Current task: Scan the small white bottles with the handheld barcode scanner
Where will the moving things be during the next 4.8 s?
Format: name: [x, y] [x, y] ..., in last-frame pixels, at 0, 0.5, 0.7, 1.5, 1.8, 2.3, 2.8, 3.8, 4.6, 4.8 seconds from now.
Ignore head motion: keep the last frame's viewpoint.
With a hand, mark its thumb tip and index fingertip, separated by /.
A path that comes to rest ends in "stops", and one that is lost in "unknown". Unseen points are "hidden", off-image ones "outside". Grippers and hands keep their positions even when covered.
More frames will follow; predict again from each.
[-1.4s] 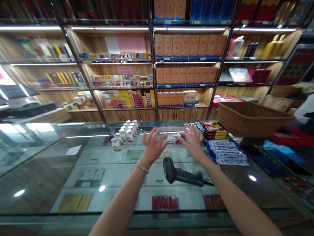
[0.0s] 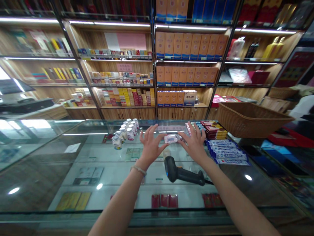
black handheld barcode scanner: [178, 172] [178, 172] [178, 172] [181, 139] [180, 148] [180, 149] [180, 150] [173, 169] [176, 169] [176, 169]
small white bottle with purple label: [171, 138] [166, 136] [166, 137] [162, 134] [162, 134] [162, 134] [163, 134] [164, 134] [169, 135] [169, 135]
left hand: [168, 143]/[165, 136] [162, 142]/[160, 134] [162, 142]/[160, 134] [158, 139]/[156, 133] [158, 139]/[156, 133] [158, 140]/[156, 133] [159, 139]/[156, 133] [160, 139]/[157, 132] [164, 140]/[162, 133] [165, 141]/[162, 133]
right hand: [180, 139]/[179, 132] [173, 186]/[174, 155] [175, 189]/[176, 161] [181, 150]/[179, 147] [181, 159]/[177, 147] [182, 161]/[178, 148] [183, 158]/[183, 152] [176, 180]/[175, 166] [175, 133]/[176, 133] [176, 132]/[176, 131]

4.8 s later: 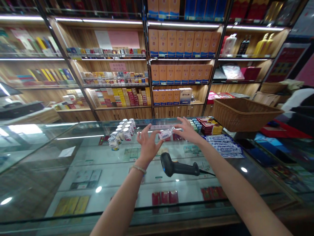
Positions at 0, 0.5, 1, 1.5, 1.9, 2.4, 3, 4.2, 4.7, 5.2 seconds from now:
small white bottle with purple label: [166, 134] [166, 135] [163, 134] [165, 132] [176, 134] [176, 136] [177, 136] [176, 126] [177, 124] [176, 127]
left hand: [162, 140]/[159, 132] [166, 141]/[162, 136] [166, 139]/[159, 138] [166, 139]/[162, 138] [172, 137]/[172, 138] [173, 140]/[173, 141] [171, 140]/[174, 130] [172, 128]/[174, 123] [172, 127]/[175, 121] [170, 127]/[172, 115]
right hand: [173, 130]/[173, 129] [172, 133]/[169, 128] [167, 132]/[168, 134] [167, 133]/[168, 133] [178, 132]/[178, 133] [179, 136]/[179, 136] [180, 139]/[179, 131] [176, 128]/[177, 122] [176, 123]/[177, 121] [175, 123]/[177, 116]

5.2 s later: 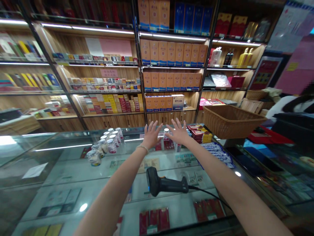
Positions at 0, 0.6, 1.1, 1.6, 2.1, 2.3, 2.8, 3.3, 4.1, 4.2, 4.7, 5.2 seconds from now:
small white bottle with purple label: [111, 146] [111, 146] [111, 146] [111, 146] [111, 146] [111, 146] [111, 146] [112, 150] [126, 146] [128, 145] [140, 146] [154, 151]
left hand: [160, 137]/[162, 125] [151, 141]/[149, 129] [144, 152]/[141, 141] [141, 154]/[140, 145] [117, 148]/[111, 141] [107, 148]/[99, 141] [109, 157]/[103, 148] [109, 158]/[105, 150] [123, 155]/[116, 145] [126, 155]/[120, 145] [139, 154]/[133, 147] [149, 158]/[145, 149]
right hand: [165, 133]/[167, 125] [162, 140]/[162, 131] [159, 150]/[161, 142] [159, 155]/[160, 148] [143, 152]/[143, 146] [138, 150]/[138, 143] [118, 150]/[116, 144] [115, 149]/[109, 145] [128, 144]/[126, 141] [131, 144]/[128, 141] [145, 143]/[143, 138] [163, 151]/[162, 145]

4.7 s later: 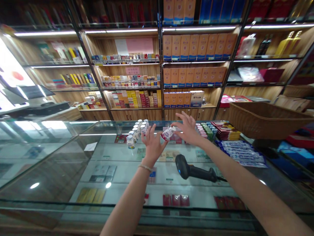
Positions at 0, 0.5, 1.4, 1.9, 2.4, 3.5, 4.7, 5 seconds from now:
black handheld barcode scanner: [189, 170] [189, 170] [189, 170] [189, 170] [189, 170] [192, 144] [193, 159] [195, 155]
small white bottle with purple label: [168, 133] [181, 139] [183, 141] [181, 140] [180, 140] [172, 137] stops
left hand: [167, 140]/[162, 134] [177, 144]/[174, 137] [176, 143]/[175, 141] [178, 147]/[173, 134] [176, 146]/[172, 138] [168, 142]/[166, 136] stops
right hand: [174, 131]/[172, 127] [190, 140]/[188, 135] [188, 143]/[188, 138] [189, 143]/[189, 137] [187, 142]/[186, 134] [192, 153]/[190, 146] [196, 171]/[192, 158] [195, 164]/[193, 155]

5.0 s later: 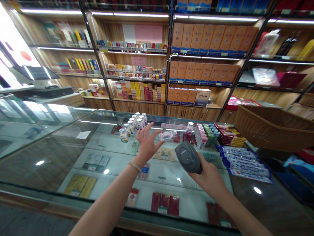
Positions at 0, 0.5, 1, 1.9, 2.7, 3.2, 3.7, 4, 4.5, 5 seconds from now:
black handheld barcode scanner: [189, 159] [181, 167] [178, 173] [181, 176] stops
small white bottle with purple label: [168, 136] [168, 135] [168, 135] [169, 136] [171, 137] [170, 140] [170, 141] [171, 140] [173, 138] [188, 130]
left hand: [163, 140]/[160, 133] [163, 140]/[160, 133] [163, 140]/[161, 133] [165, 141]/[163, 133] [167, 142]/[166, 138] [167, 144]/[165, 144] [168, 147]/[166, 148] [166, 146]/[165, 141] [170, 142]/[169, 142] [184, 137]/[183, 137]
right hand: [188, 170]/[188, 158] [185, 177]/[184, 168] [179, 177]/[181, 159] [177, 132]/[177, 135] [175, 137]/[173, 131] [172, 138]/[166, 134] [174, 140]/[168, 135] [176, 143]/[176, 133] [177, 140]/[176, 135] [191, 135]/[191, 130]

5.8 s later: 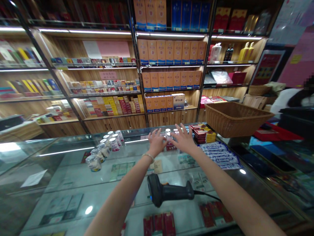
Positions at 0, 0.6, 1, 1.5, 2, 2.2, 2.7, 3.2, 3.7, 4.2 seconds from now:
small white bottle with purple label: [114, 144] [114, 144] [114, 144] [114, 144] [114, 144] [114, 144] [114, 144] [114, 147] [116, 150] [129, 150]
left hand: [167, 142]/[166, 142] [164, 141]/[160, 132] [153, 144]/[151, 133] [138, 158]/[138, 148] [131, 158]/[129, 149] [118, 157]/[115, 149] [107, 160]/[99, 150] [109, 161]/[100, 152] [114, 159]/[105, 150] [131, 158]/[122, 151]
right hand: [169, 139]/[170, 135] [170, 139]/[170, 130] [167, 145]/[168, 133] [162, 154]/[162, 143] [155, 151]/[153, 142] [140, 148]/[138, 140] [119, 150]/[116, 141] [115, 149]/[112, 143] [120, 147]/[120, 143] [130, 147]/[131, 143]

